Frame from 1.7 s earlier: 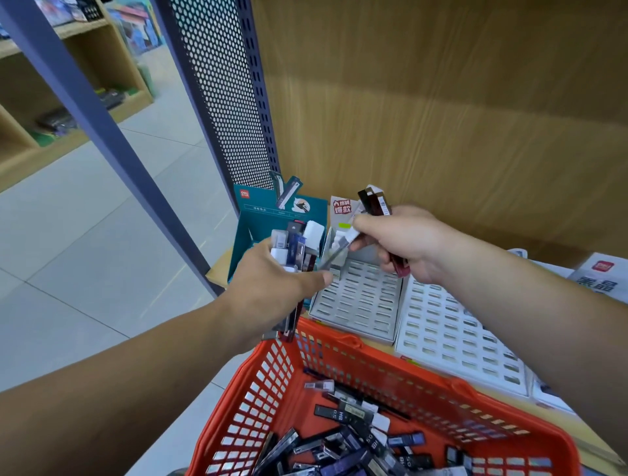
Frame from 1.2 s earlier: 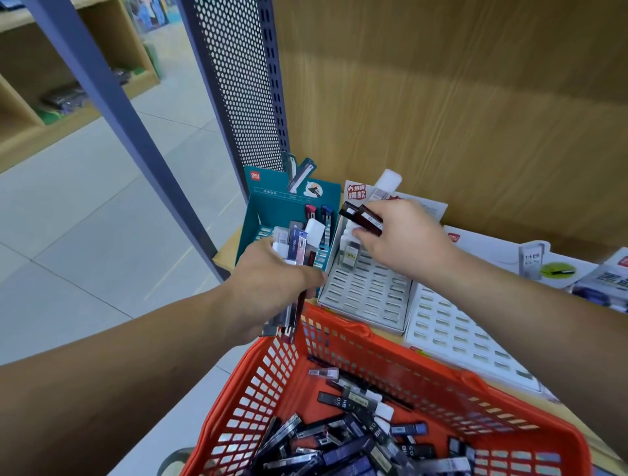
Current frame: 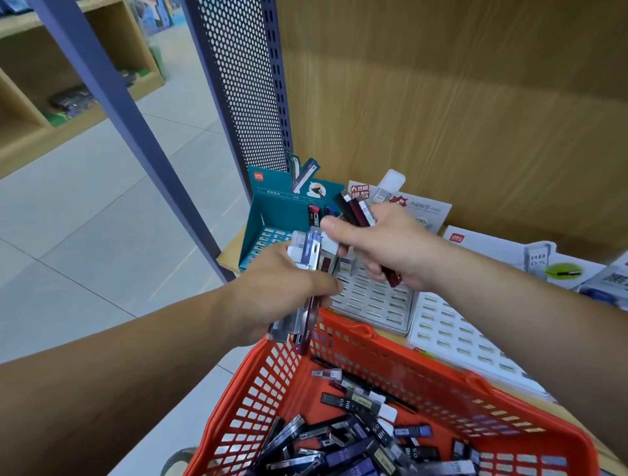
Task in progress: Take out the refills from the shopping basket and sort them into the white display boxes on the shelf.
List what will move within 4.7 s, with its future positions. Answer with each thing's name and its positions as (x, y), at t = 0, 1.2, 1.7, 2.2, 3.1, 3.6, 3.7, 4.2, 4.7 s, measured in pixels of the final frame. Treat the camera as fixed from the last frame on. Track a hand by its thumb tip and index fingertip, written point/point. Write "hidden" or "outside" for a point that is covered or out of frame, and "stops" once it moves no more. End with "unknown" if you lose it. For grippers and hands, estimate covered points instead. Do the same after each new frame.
bunch of assorted refill cases: (302, 287) (279, 301) (283, 307) (286, 305) (299, 266) (296, 254) (294, 255) (300, 266) (358, 278)
bunch of dark red and black refill cases: (368, 236) (366, 227) (353, 241) (357, 244) (360, 277) (374, 268) (373, 268) (392, 273) (489, 255)
white-capped clear refill case: (327, 253) (349, 258) (346, 265) (346, 266) hidden hidden hidden hidden hidden
clear HB refill case: hidden hidden hidden hidden (310, 273) (318, 263) (317, 262) (346, 253) (453, 274)
white-capped clear refill case: hidden hidden hidden hidden hidden (286, 267) (286, 268) (291, 274) (348, 283)
left hand: (337, 287)/(332, 279) (331, 297)/(312, 285) (334, 315)/(325, 291) (337, 311)/(322, 287) (345, 221)/(341, 237) (334, 222)/(330, 225) (330, 218)/(327, 225) (337, 243)/(334, 244) (410, 247)/(395, 264)
right hand: (326, 218)/(340, 238) (349, 247)/(367, 246) (343, 252)/(351, 253) (345, 252)/(350, 252) (305, 291)/(331, 283) (333, 268)/(338, 270) (333, 270)/(338, 271) (354, 271)/(357, 292) (440, 255)/(433, 242)

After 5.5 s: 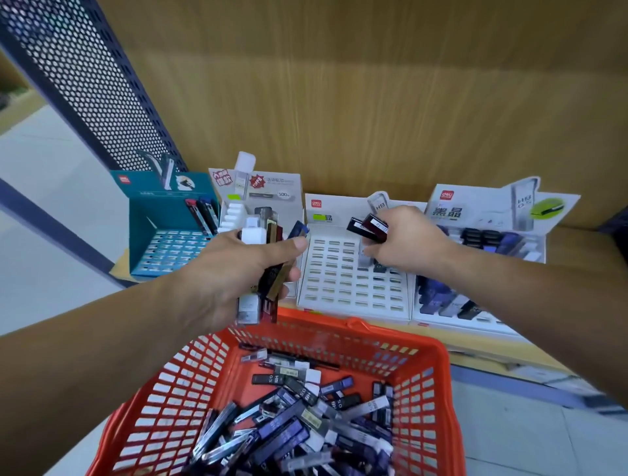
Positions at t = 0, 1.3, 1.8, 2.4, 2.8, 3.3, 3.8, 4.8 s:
bunch of assorted refill cases: (263, 270) (253, 257) (256, 260) (269, 258) (263, 259) (288, 258) (309, 274) (287, 246)
bunch of dark red and black refill cases: (371, 230) (344, 263) (344, 254) (345, 239) (383, 229) (392, 219) (395, 239) (370, 224)
black HB refill case: (280, 267) (318, 270) (317, 259) (330, 262) (324, 247) (349, 239) (388, 264) (380, 272)
white-capped clear refill case: (251, 274) (244, 262) (248, 268) (260, 266) (254, 266) (279, 265) (300, 282) (278, 254)
left hand: (308, 240)/(298, 246) (293, 227)/(290, 229) (302, 254)/(293, 237) (316, 241)/(304, 231) (307, 243)/(295, 229) (332, 249)/(322, 237) (348, 247)/(347, 252) (309, 215)/(305, 218)
right hand: (366, 245)/(373, 243) (304, 278)/(300, 296) (305, 267)/(334, 281) (308, 237)/(317, 254) (347, 233)/(349, 245) (356, 217)/(365, 247) (382, 257)/(398, 258) (332, 244)/(355, 243)

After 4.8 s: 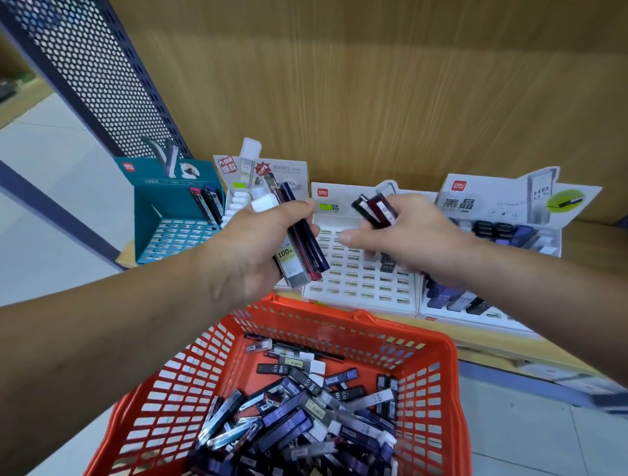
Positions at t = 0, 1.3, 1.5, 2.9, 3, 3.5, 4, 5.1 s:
bunch of assorted refill cases: (292, 236) (166, 219) (190, 216) (178, 252) (171, 250) (145, 249) (144, 245) (156, 234)
bunch of dark red and black refill cases: (379, 214) (257, 240) (268, 232) (242, 205) (245, 192) (230, 217) (229, 223) (288, 211)
white-capped clear refill case: (283, 243) (193, 243) (212, 234) (210, 241) (216, 229) (213, 238) (212, 236) (229, 222)
left hand: (316, 204)/(311, 207) (171, 162)/(205, 177) (216, 198)/(232, 196) (210, 227)/(194, 217) (199, 221)/(182, 219) (168, 212)/(154, 213) (156, 205)/(149, 208) (173, 193)/(173, 205)
right hand: (338, 234)/(362, 234) (224, 260)/(240, 259) (237, 249)/(252, 248) (214, 227)/(226, 219) (223, 219)/(235, 210) (218, 237)/(230, 235) (215, 240)/(228, 226) (250, 221)/(273, 230)

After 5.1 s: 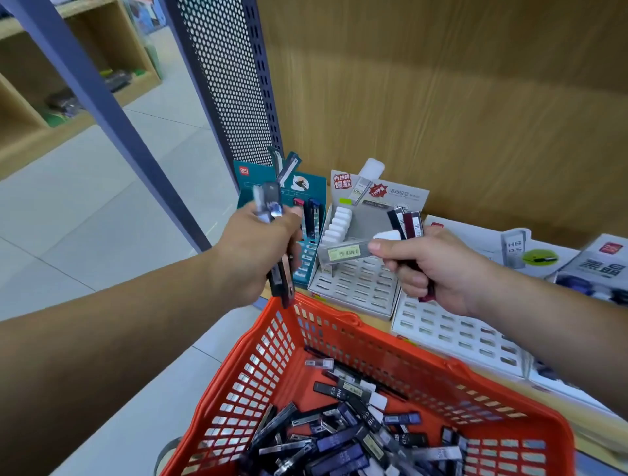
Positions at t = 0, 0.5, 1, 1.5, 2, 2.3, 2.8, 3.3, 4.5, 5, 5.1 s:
bunch of assorted refill cases: (275, 245) (265, 272) (258, 300) (260, 306) (262, 301) (271, 299) (323, 327) (497, 407) outside outside outside
bunch of dark red and black refill cases: (412, 245) (368, 236) (343, 230) (339, 248) (332, 258) (350, 245) (471, 264) outside outside outside outside
white-capped clear refill case: (357, 249) (318, 238) (328, 253) (326, 263) (324, 266) (326, 266) (329, 265) stops
black HB refill case: hidden hidden (267, 259) (275, 262) (289, 261) (306, 259) (400, 292) outside outside outside outside
black HB refill case: hidden (260, 296) (248, 321) (244, 326) (249, 321) (258, 319) (308, 343) hidden hidden hidden hidden
clear HB refill case: hidden hidden (250, 255) (255, 260) (260, 254) (269, 253) hidden hidden hidden hidden hidden
left hand: (298, 208)/(295, 220) (292, 248)/(286, 243) (289, 272)/(288, 274) (293, 287)/(292, 285) (299, 276)/(300, 280) (307, 264)/(308, 269) (377, 283)/(363, 302) outside/(528, 365) outside outside outside
right hand: (368, 248)/(392, 262) (324, 241)/(327, 236) (324, 241)/(339, 242) (322, 259)/(331, 260) (320, 266)/(335, 256) (315, 229)/(326, 246) (430, 269)/(436, 289) outside outside outside outside

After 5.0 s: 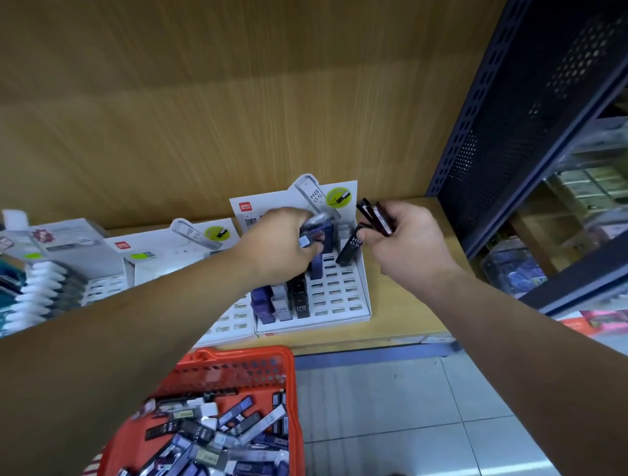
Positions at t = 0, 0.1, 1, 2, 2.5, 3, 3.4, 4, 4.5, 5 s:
bunch of assorted refill cases: (313, 229) (312, 216) (303, 218) (251, 300) (236, 308) (229, 261) (198, 252) (278, 228) (312, 245) (304, 234)
bunch of dark red and black refill cases: (376, 217) (379, 217) (349, 221) (327, 239) (319, 242) (295, 270) (335, 246) (383, 272) (387, 264) (383, 239)
black HB refill case: (350, 248) (353, 249) (330, 255) (313, 259) (310, 260) (310, 262) (310, 264) (310, 267) hidden hidden
black HB refill case: hidden hidden hidden (242, 333) (225, 346) (250, 291) (278, 259) (323, 256) (318, 274) (315, 279)
clear HB refill case: hidden hidden hidden (240, 268) (216, 277) (194, 255) (177, 237) (274, 217) (287, 222) (299, 227)
slim blue-capped refill case: hidden hidden hidden (258, 285) (243, 283) hidden hidden hidden hidden hidden
left hand: (320, 241)/(311, 242) (325, 224)/(317, 225) (315, 229)/(308, 229) (287, 281)/(286, 278) (268, 277)/(277, 289) (229, 220)/(249, 233) (221, 227)/(218, 247) (297, 240)/(292, 247) (317, 257)/(315, 254) (321, 258)/(317, 250)
right hand: (363, 229)/(362, 226) (366, 229)/(364, 224) (339, 236)/(336, 232) (318, 250)/(313, 244) (310, 251)/(310, 248) (250, 285)/(273, 280) (304, 248)/(315, 263) (355, 258)/(351, 273) (362, 229)/(357, 262) (344, 231)/(350, 239)

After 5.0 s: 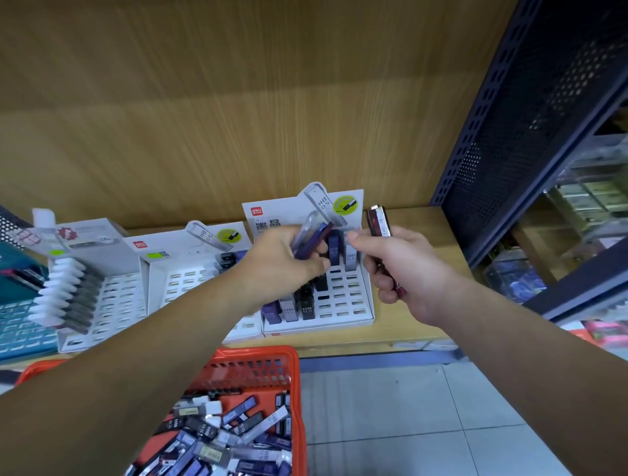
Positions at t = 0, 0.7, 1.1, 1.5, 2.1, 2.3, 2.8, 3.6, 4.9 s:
bunch of assorted refill cases: (310, 238) (286, 292) (241, 298) (290, 290) hidden hidden hidden hidden hidden
bunch of dark red and black refill cases: (386, 245) (334, 234) (283, 235) (331, 242) (399, 268) (400, 273) (416, 275) (287, 241) outside
clear HB refill case: (306, 232) (272, 274) (221, 290) (256, 293) (321, 252) (339, 238) (353, 262) hidden hidden
slim blue-capped refill case: hidden (282, 291) (236, 295) (290, 282) (373, 278) (378, 281) (397, 282) (252, 247) outside
left hand: (326, 262)/(322, 254) (298, 285)/(324, 290) (247, 293)/(283, 309) (284, 288)/(313, 299) (321, 251)/(322, 265) (347, 233)/(337, 227) (351, 245)/(353, 248) (255, 277)/(234, 297) outside
right hand: (348, 236)/(354, 244) (305, 258)/(319, 262) (251, 258)/(257, 272) (289, 251)/(289, 261) (374, 248)/(367, 266) (375, 249)/(374, 264) (398, 252)/(392, 263) (260, 214)/(256, 232) outside

